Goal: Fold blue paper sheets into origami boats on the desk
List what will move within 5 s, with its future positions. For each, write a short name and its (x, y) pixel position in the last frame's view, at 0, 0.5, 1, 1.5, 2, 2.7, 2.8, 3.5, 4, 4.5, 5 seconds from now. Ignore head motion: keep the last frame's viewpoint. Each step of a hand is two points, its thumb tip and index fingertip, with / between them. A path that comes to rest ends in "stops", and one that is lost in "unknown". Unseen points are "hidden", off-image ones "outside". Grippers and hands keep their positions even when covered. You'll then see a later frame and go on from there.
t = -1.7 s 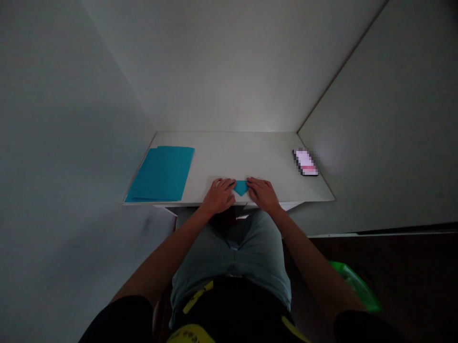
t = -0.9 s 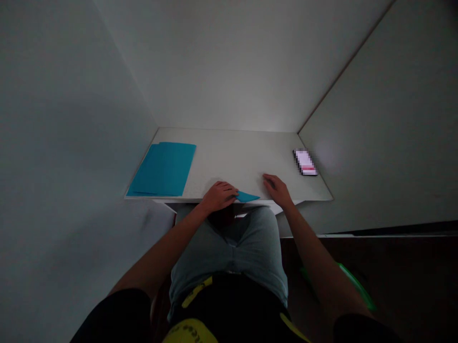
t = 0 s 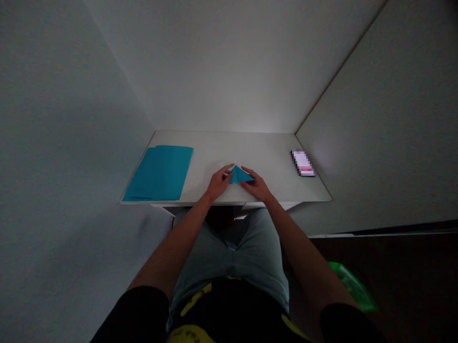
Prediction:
left hand: (233, 174)/(234, 164) (240, 183)/(238, 170) (240, 180)/(239, 173) (238, 179)/(239, 174) (237, 182)/(239, 174) (235, 182)/(239, 173) (235, 182)/(239, 173) (236, 182)/(240, 174) (237, 182)/(239, 175) (240, 182)/(238, 175) (238, 178)/(237, 172)

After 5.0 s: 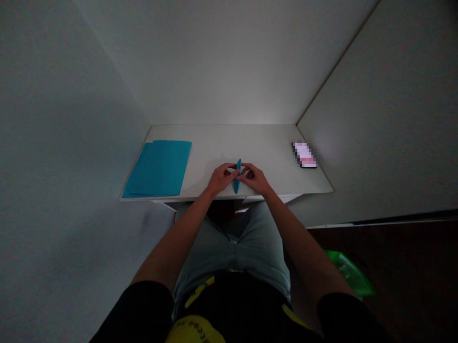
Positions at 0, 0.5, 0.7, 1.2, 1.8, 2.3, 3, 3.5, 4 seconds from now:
blue origami paper boat: (238, 174) (236, 172) (235, 172) (236, 173) (235, 174) (235, 173) (234, 171) (234, 168) (237, 165)
left hand: (238, 171)/(237, 166) (235, 172)/(235, 164) (235, 172)/(235, 164) (235, 172)/(234, 165) (234, 172)/(234, 166) (235, 172)/(234, 166) (232, 173)/(234, 165) (229, 171)/(226, 168) (232, 171)/(227, 168)

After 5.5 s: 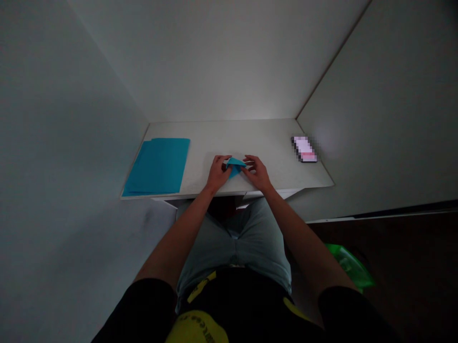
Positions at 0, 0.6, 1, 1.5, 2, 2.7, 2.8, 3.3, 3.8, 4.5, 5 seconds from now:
blue origami paper boat: (235, 166) (237, 164) (237, 164) (238, 163) (238, 155) (237, 165) (237, 164) (238, 175) (265, 140) (288, 128) (288, 128)
left hand: (231, 166)/(233, 157) (232, 167)/(230, 160) (234, 167)/(232, 163) (231, 161)/(232, 162) (224, 155)/(221, 162) (216, 152)/(222, 169) (215, 151)/(221, 168) (220, 154)/(218, 169) (223, 155)/(229, 161) (223, 157)/(224, 161) (170, 197)/(172, 188)
right hand: (240, 168)/(242, 157) (244, 165)/(243, 162) (242, 166)/(241, 163) (246, 161)/(245, 164) (252, 157)/(255, 161) (256, 155)/(250, 170) (255, 155)/(248, 166) (251, 182)/(252, 176) (273, 156)/(271, 159) (261, 158)/(261, 153) (257, 159)/(257, 160)

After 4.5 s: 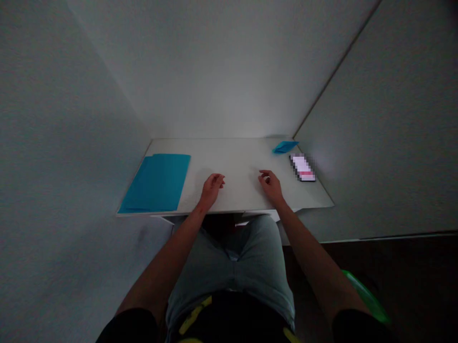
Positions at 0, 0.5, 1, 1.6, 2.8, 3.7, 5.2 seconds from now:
blue paper sheet: (159, 182) (161, 185) (165, 183) (204, 180) (235, 180) (238, 192) (235, 194)
blue paper sheet: (140, 178) (140, 178) (150, 182) (174, 183) (168, 186) stops
left hand: (222, 176)/(222, 179) (166, 216)/(169, 206) (169, 208)/(170, 206) (221, 193)/(227, 189) (220, 195)/(216, 186) (230, 213)/(234, 196) (233, 200)/(233, 181)
right hand: (260, 177)/(260, 171) (256, 178)/(255, 177) (256, 180)/(254, 179) (246, 188)/(247, 171) (252, 184)/(251, 186) (247, 214)/(242, 195) (242, 201)/(238, 192)

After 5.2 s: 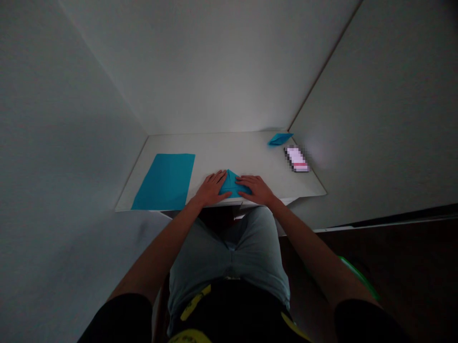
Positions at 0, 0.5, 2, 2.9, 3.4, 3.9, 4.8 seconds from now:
left hand: (230, 192)/(230, 174) (232, 192)/(233, 177) (222, 196)/(225, 191) (218, 191)/(228, 187) (220, 205)/(226, 194) (215, 204)/(223, 200) (213, 180)/(210, 174)
right hand: (239, 193)/(234, 184) (236, 193)/(233, 175) (236, 198)/(233, 181) (241, 190)/(232, 185) (241, 204)/(236, 190) (246, 201)/(241, 190) (247, 176)/(247, 176)

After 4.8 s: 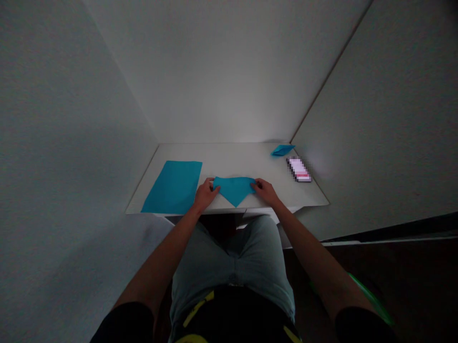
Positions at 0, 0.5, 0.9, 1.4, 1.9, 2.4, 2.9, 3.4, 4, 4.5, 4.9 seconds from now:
blue paper sheet: (235, 189) (234, 193) (235, 194) (234, 194) (236, 197) (236, 201) (240, 211) (236, 181) stops
left hand: (218, 186)/(215, 180) (215, 196)/(220, 191) (217, 191)/(220, 190) (220, 191)/(216, 178) (221, 197)/(217, 187) (218, 194)/(222, 192) (222, 209)/(224, 205) (222, 188)/(221, 186) stops
right hand: (251, 184)/(251, 184) (255, 194)/(249, 190) (253, 195)/(249, 192) (251, 193)/(249, 193) (250, 196)/(249, 180) (252, 197)/(247, 195) (254, 207)/(250, 204) (252, 185)/(252, 186) (250, 187)/(250, 182) (251, 185)/(250, 183) (252, 183)/(250, 182)

